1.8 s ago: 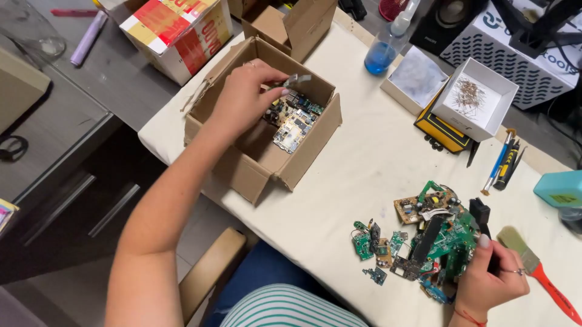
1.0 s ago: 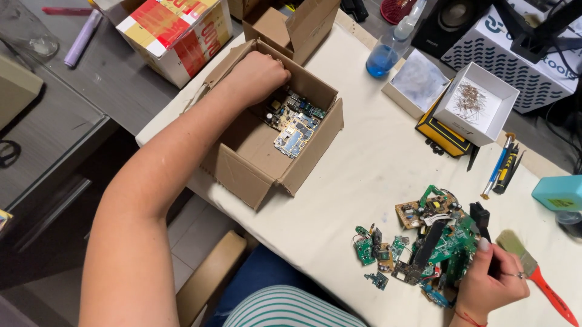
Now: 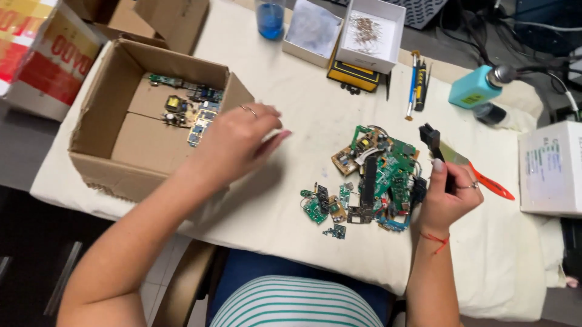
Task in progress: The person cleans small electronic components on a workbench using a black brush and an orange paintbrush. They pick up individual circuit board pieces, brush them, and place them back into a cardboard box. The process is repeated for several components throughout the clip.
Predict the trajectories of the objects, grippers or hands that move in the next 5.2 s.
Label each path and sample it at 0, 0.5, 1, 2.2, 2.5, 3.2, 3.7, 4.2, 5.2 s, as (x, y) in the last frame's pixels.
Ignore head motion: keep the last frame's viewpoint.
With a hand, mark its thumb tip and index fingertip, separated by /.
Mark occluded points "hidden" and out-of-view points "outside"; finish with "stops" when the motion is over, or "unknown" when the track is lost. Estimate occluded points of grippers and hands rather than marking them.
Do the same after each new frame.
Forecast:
green circuit board with white wires: hidden hidden hidden (376, 137) (370, 143) (355, 147) (354, 148) (353, 148) (351, 142)
black brush: (436, 153) (463, 149) (471, 148) (422, 153) (401, 152) (388, 157) (394, 154) (390, 154) (363, 170)
left hand: (287, 133)/(275, 132) (383, 185)/(385, 172) (398, 189)/(401, 177) (364, 154)/(361, 124) (364, 165)/(360, 129) (352, 135)/(358, 135) (352, 135)/(358, 133) (350, 133)/(355, 132) (348, 130)/(352, 131)
right hand: (441, 160)/(437, 167) (465, 160)/(457, 165) (475, 159)/(466, 163) (429, 159)/(428, 167) (410, 159)/(414, 165) (397, 164)/(404, 168) (401, 161)/(405, 168) (400, 164)/(408, 170) (369, 176)/(382, 182)

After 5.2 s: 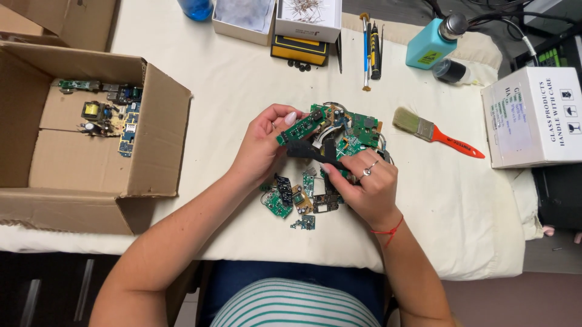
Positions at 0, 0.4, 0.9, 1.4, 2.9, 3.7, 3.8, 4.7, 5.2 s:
black brush: (318, 156) (324, 149) (323, 148) (310, 158) (329, 149) (337, 140) (333, 142) (347, 135) (316, 159)
left hand: (294, 115)/(300, 114) (296, 119)/(301, 116) (293, 117)/(299, 114) (287, 110)/(291, 107) (293, 117)/(298, 111) (297, 118)/(302, 113) (294, 116)/(299, 111) (287, 115)/(293, 111) (291, 113)/(295, 109)
right hand: (326, 162)/(340, 166) (332, 156)/(344, 162) (330, 155)/(339, 160) (320, 165)/(328, 171) (334, 155)/(337, 164) (346, 150)/(346, 160) (343, 151)/(346, 161) (360, 148)/(357, 161) (325, 165)/(333, 170)

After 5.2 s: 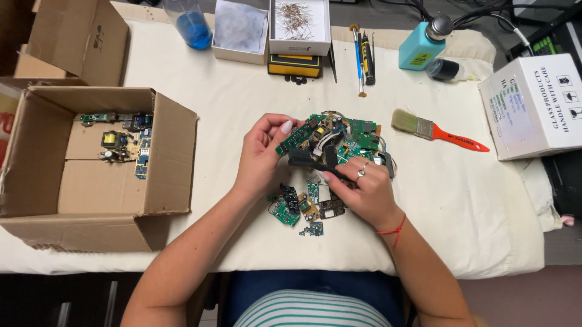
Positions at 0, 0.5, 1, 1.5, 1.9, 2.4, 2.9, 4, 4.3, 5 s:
green circuit board with white wires: (298, 135) (299, 131) (310, 137) (316, 133) (314, 132) (313, 135) (314, 137) stops
black brush: (318, 165) (348, 135) (342, 141) (355, 124) (345, 134) (350, 129) (344, 139) (348, 134) (329, 151) (343, 151)
left hand: (289, 124)/(293, 120) (289, 124)/(292, 120) (308, 143)/(307, 124) (311, 148)/(310, 129) (309, 150)/(302, 123) (310, 156)/(304, 123) (309, 157)/(306, 128) stops
right hand: (327, 170)/(336, 174) (356, 145)/(362, 155) (351, 149)/(355, 158) (364, 140)/(364, 151) (354, 146)/(355, 158) (361, 141)/(364, 153) (351, 147)/(356, 156) (356, 144)/(364, 152) (339, 157)/(345, 161) (356, 157)/(359, 160)

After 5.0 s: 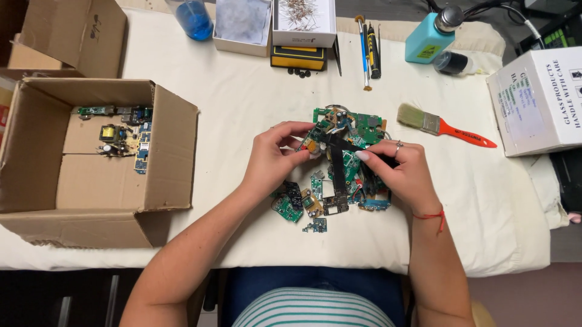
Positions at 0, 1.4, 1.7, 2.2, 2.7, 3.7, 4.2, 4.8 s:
green circuit board with white wires: (318, 135) (298, 140) (294, 133) (302, 129) (300, 124) (304, 122) (308, 120) (312, 139)
black brush: (348, 147) (352, 138) (341, 151) (345, 133) (331, 142) (347, 133) (356, 131) (346, 143)
left hand: (313, 155)/(314, 126) (300, 129)/(301, 123) (292, 122)/(288, 112) (302, 129)/(290, 123) (296, 126)/(281, 123) (296, 123)/(280, 118) (300, 128)/(281, 112) (306, 145)/(312, 141)
right hand: (362, 153)/(365, 156) (365, 146)/(366, 154) (356, 156)/(360, 161) (354, 147)/(351, 165) (340, 157)/(344, 171) (354, 149)/(354, 166) (365, 142)/(358, 161) (363, 150)/(355, 159)

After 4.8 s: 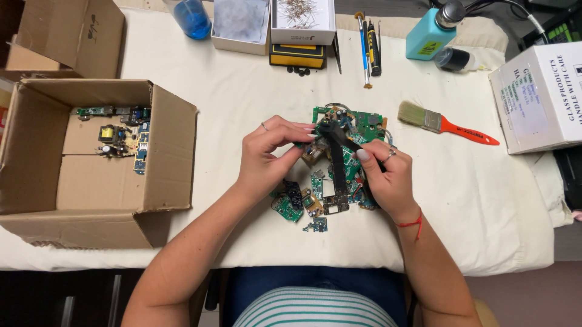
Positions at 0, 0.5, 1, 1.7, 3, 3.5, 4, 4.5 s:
green circuit board with white wires: (311, 138) (306, 136) (309, 136) (318, 138) (319, 139) (322, 134) (325, 141) (324, 131)
black brush: (346, 142) (350, 138) (353, 139) (351, 146) (347, 138) (351, 132) (342, 132) (365, 134)
left hand: (305, 144)/(311, 140) (302, 139)/(288, 130) (302, 141)/(285, 136) (305, 147)/(293, 160) (313, 155)/(299, 170) (320, 161)/(310, 167) (330, 171)/(318, 176) (317, 161)/(308, 167)
right hand: (363, 149)/(355, 157) (363, 142)/(365, 137) (366, 142)/(365, 135) (365, 147)/(361, 137) (364, 141)/(359, 131) (365, 136)/(366, 125) (354, 138)/(362, 126) (375, 137)/(383, 129)

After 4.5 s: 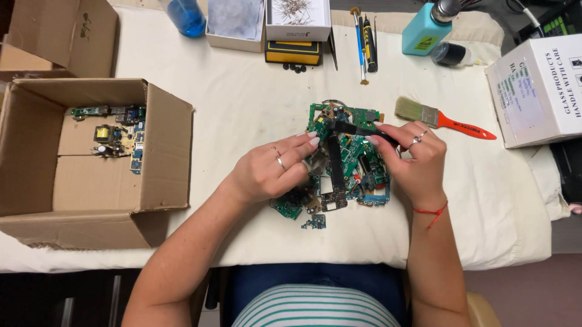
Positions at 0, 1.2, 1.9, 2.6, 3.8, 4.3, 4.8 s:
green circuit board with white wires: (319, 130) (311, 119) (311, 109) (323, 116) stops
black brush: (361, 132) (338, 132) (325, 138) (326, 135) (451, 100) (464, 90) (464, 90)
orange paintbrush: (444, 120) (444, 120) (444, 120) (444, 120) (444, 120) (442, 123) (478, 99)
left hand: (312, 160)/(304, 166) (297, 124)/(302, 108) (295, 124)/(294, 106) (307, 136)/(302, 107) (302, 138)/(305, 115) (300, 135)/(303, 113) (303, 137)/(307, 114)
right hand: (370, 135)/(379, 126) (354, 143)/(352, 136) (346, 159)/(333, 141) (343, 154)/(333, 133) (452, 118)/(457, 102) (434, 132)/(447, 115) (468, 107)/(485, 104)

